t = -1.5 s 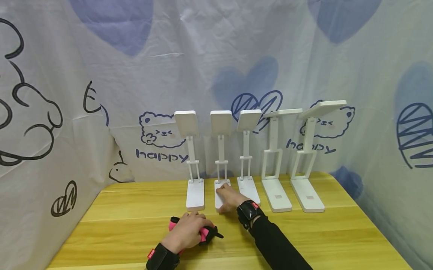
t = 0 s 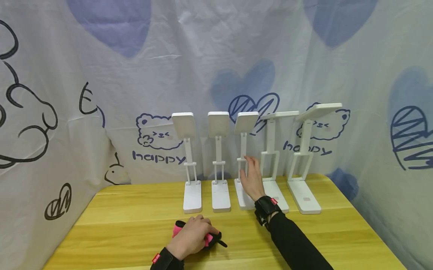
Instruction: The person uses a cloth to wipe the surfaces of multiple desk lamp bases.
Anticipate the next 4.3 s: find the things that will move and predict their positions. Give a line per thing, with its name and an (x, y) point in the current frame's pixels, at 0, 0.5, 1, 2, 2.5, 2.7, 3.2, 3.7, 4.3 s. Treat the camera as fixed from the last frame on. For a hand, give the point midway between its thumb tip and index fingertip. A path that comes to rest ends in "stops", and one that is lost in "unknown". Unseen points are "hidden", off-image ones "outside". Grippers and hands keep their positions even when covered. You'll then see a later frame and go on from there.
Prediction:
white folding desk lamp: (242, 159) (242, 159) (243, 159) (244, 167) (245, 172) (246, 175) (247, 180) (248, 186) (247, 187)
left hand: (213, 232) (213, 232) (214, 232) (214, 232) (214, 232) (213, 232) (213, 232) (213, 232) (212, 222)
right hand: (240, 161) (245, 157) (245, 159) (242, 165) (243, 172) (244, 175) (245, 181) (245, 185) (245, 187)

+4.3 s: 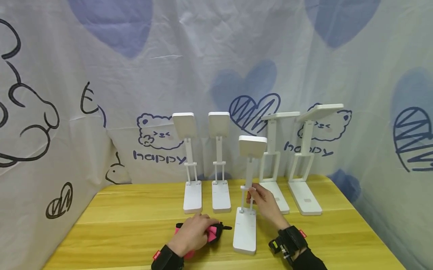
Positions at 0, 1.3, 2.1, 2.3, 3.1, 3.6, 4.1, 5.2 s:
pink and black cloth: (202, 235) (224, 227) (230, 225) (232, 224) (237, 227) (236, 234) (223, 233) (225, 224)
left hand: (211, 222) (233, 214) (240, 216) (242, 215) (250, 222) (244, 233) (230, 234) (235, 215)

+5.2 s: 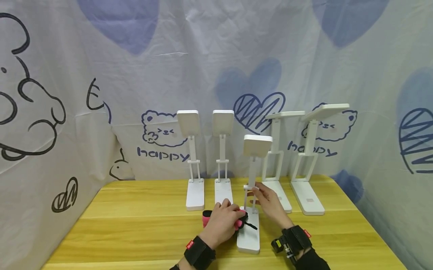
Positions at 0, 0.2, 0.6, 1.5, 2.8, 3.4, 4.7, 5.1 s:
pink and black cloth: (227, 222) (230, 221) (234, 222) (240, 227) (227, 231) (225, 224) (227, 222) (231, 221)
left hand: (238, 214) (241, 214) (246, 214) (250, 223) (234, 233) (233, 221) (239, 214) (242, 215)

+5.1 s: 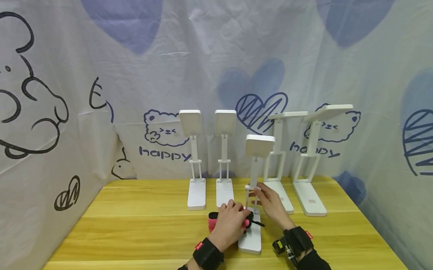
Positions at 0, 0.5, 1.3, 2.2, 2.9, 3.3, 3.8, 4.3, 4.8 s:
pink and black cloth: (232, 221) (237, 223) (240, 224) (245, 229) (237, 232) (229, 224) (229, 220) (233, 220) (237, 221)
left hand: (244, 215) (247, 214) (252, 217) (254, 229) (245, 236) (239, 226) (241, 216) (244, 214) (248, 212)

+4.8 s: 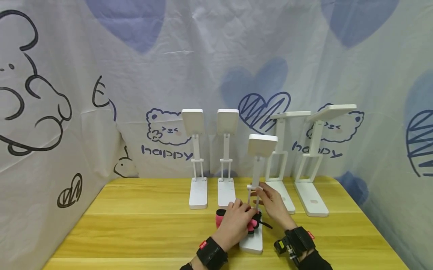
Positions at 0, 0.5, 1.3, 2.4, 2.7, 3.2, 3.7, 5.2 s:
pink and black cloth: (239, 221) (244, 223) (246, 230) (228, 224) (227, 220) (231, 217) (235, 219) (242, 233)
left hand: (250, 212) (255, 219) (253, 230) (235, 227) (237, 221) (243, 216) (246, 213) (245, 231)

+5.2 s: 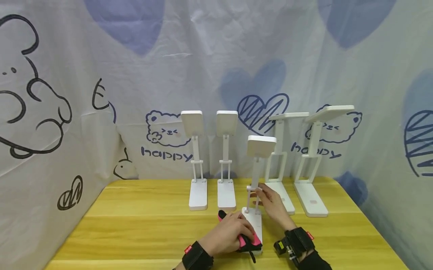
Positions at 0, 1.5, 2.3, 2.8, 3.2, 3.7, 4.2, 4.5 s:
white folding desk lamp: (254, 187) (254, 187) (254, 188) (254, 188) (256, 185) (255, 182) (254, 175) (253, 170)
pink and black cloth: (242, 234) (214, 229) stops
left hand: (245, 232) (220, 223) stops
right hand: (250, 184) (253, 196) (237, 229) (238, 236) (240, 233) (241, 230) (241, 218) (241, 214)

